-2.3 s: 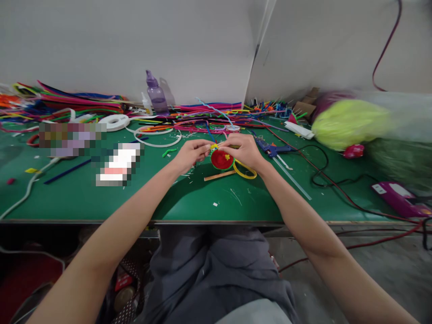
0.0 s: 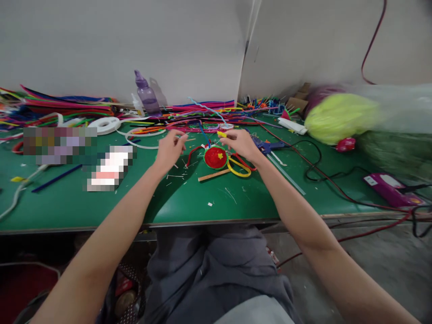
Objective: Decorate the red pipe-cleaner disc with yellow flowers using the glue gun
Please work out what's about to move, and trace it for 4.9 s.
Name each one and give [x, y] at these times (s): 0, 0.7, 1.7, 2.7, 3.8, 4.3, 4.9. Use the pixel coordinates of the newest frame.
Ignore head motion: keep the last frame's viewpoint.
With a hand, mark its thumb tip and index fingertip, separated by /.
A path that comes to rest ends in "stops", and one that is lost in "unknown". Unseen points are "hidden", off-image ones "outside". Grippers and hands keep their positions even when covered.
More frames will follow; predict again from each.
yellow pipe cleaner: [221, 135] [205, 142] [213, 149] [209, 150] [210, 153] [212, 152] [214, 156]
red pipe-cleaner disc with green rim: [216, 157] [210, 166] stops
left hand: [186, 135]/[187, 137] [207, 144]/[206, 145] [205, 142]/[205, 144] [209, 149]/[210, 154] [210, 148]/[211, 153] [214, 157]/[211, 159] [215, 163]/[213, 162]
right hand: [222, 140]/[222, 145] [208, 149]/[207, 154] [212, 138]/[212, 131] [217, 141]/[207, 147] [211, 144]/[211, 147] [213, 144]/[213, 147] [214, 148]/[214, 151]

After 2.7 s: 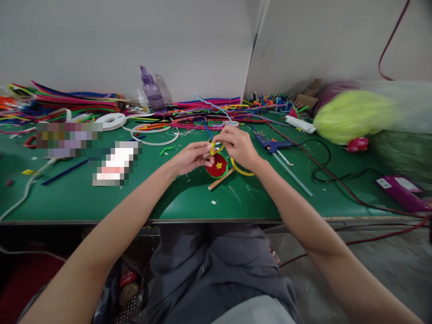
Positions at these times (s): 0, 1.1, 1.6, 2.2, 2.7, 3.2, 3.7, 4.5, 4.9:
yellow pipe cleaner: [213, 147] [214, 150] [216, 150] [218, 154] [219, 157] [219, 159] [217, 156] [218, 155] [215, 149]
left hand: [214, 147]/[214, 151] [214, 145]/[215, 150] [219, 155]/[215, 157] [219, 160]/[217, 160] [221, 164]/[218, 164] [220, 166]/[218, 166] [220, 163]/[216, 164] [220, 157]/[217, 162] [216, 147]/[216, 151]
right hand: [222, 138]/[212, 145] [216, 141]/[215, 144] [217, 141]/[218, 144] [218, 145]/[218, 149] [218, 150]/[218, 154] [218, 151]/[218, 156] [216, 146]/[219, 150] [215, 147]/[218, 152] [217, 143]/[220, 145]

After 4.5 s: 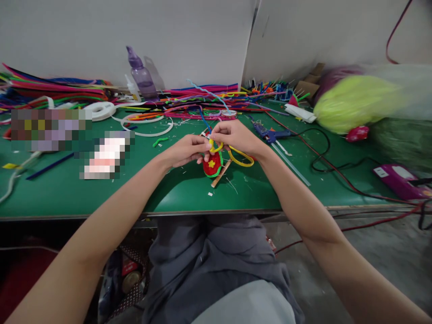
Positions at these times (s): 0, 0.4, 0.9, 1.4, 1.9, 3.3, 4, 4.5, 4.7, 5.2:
yellow pipe cleaner: [213, 146] [211, 139] [210, 132] [210, 133] [208, 129] [199, 123] [205, 132] stops
left hand: [215, 147]/[212, 153] [211, 136]/[212, 142] [211, 140]/[207, 133] [210, 140]/[208, 135] [208, 136]/[205, 131] [206, 129]/[198, 131] [206, 136]/[202, 138] [209, 139]/[203, 141] [209, 138]/[203, 140] [211, 140]/[205, 137]
right hand: [210, 137]/[213, 142] [213, 133]/[215, 135] [211, 130]/[215, 132] [214, 131]/[215, 133] [212, 127]/[216, 129] [206, 134]/[209, 139] [217, 132]/[218, 139] [207, 137]/[213, 146] [213, 134]/[218, 142] [208, 137]/[214, 145]

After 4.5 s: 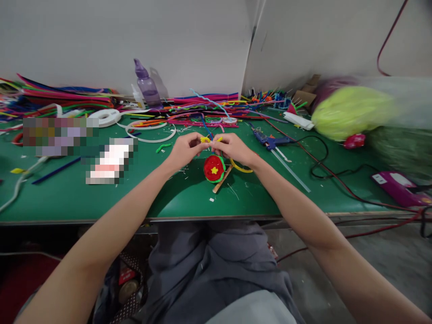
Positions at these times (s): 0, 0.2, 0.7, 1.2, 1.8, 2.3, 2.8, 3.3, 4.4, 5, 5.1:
right hand: [209, 144]/[215, 152] [215, 141]/[220, 149] [210, 143]/[216, 152] [211, 143]/[220, 150] [212, 145]/[221, 151] [214, 144]/[223, 150] [215, 144]/[223, 149] [215, 148]/[222, 153] stops

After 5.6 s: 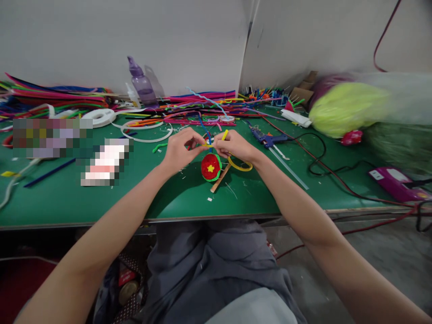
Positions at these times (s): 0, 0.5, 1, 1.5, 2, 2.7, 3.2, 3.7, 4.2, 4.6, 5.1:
left hand: [212, 148]/[204, 146] [212, 149]/[203, 138] [210, 145]/[205, 150] [202, 144]/[198, 149] [208, 149]/[205, 152] [211, 152]/[209, 141] [209, 151]/[206, 149] [208, 146]/[203, 144] [212, 150]/[205, 148] [208, 146]/[204, 149] [206, 142]/[201, 144]
right hand: [215, 147]/[222, 153] [212, 145]/[220, 152] [212, 148]/[215, 155] [212, 147]/[221, 154] [205, 145]/[211, 149] [211, 139]/[211, 145] [209, 143]/[210, 149] [208, 147]/[211, 152] [209, 146]/[212, 153] [208, 146]/[210, 152] [210, 137]/[210, 140]

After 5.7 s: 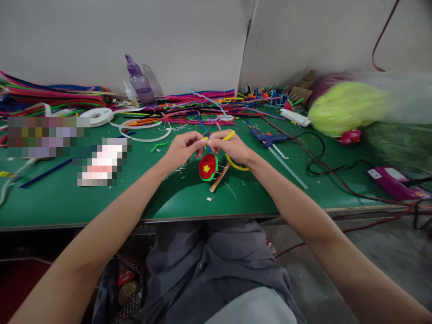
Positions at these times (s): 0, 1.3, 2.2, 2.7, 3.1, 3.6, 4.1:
right hand: [209, 144]/[215, 153] [208, 144]/[214, 151] [208, 139]/[210, 143] [207, 140]/[211, 142] [205, 144]/[211, 148] stops

